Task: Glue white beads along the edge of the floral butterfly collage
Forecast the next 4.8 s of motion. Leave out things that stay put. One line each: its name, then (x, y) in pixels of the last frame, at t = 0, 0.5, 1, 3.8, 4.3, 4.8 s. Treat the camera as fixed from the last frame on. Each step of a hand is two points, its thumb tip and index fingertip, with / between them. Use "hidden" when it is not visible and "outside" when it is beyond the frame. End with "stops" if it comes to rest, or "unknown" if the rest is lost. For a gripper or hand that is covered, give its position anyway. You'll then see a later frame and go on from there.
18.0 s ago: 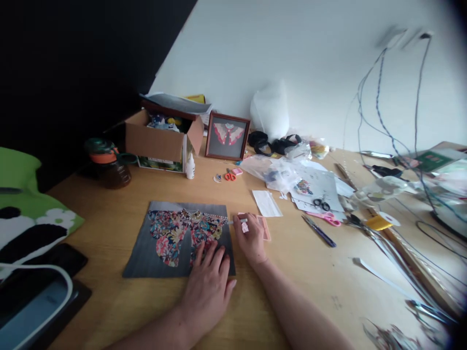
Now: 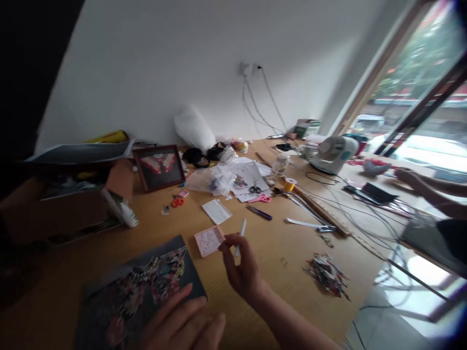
white bead picker pen: (241, 236) (240, 238) (221, 233) (215, 232) stops
right hand: (227, 251)/(226, 241) (230, 244)/(229, 234) (213, 241)/(211, 232) (208, 229)/(210, 234) stops

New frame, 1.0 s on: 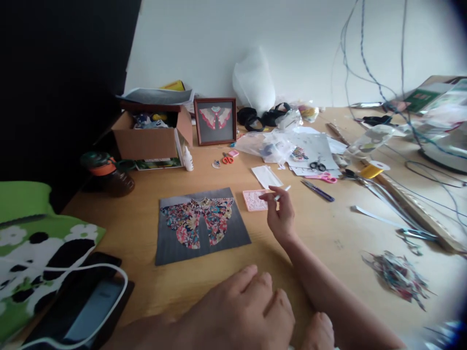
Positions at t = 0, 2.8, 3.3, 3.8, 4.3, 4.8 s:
white bead picker pen: (282, 193) (268, 193) stops
right hand: (271, 198)/(269, 189) (262, 188)/(262, 194) stops

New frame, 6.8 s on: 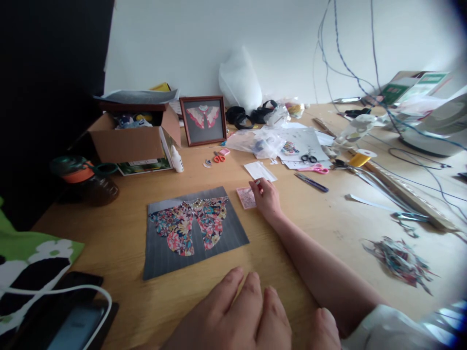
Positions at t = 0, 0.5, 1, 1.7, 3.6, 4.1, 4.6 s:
white bead picker pen: (259, 188) (260, 187) (259, 188) (261, 188) (236, 203) stops
left hand: (267, 320)/(283, 305) (265, 321)/(279, 303) (264, 320)/(279, 303) (260, 315)/(274, 298) (249, 345)/(281, 320) (251, 346)/(279, 315) (254, 347)/(279, 319)
right hand: (252, 183)/(255, 190) (252, 182)/(254, 189) (251, 183)/(254, 190) (253, 182)/(254, 189) (233, 201)/(236, 207) stops

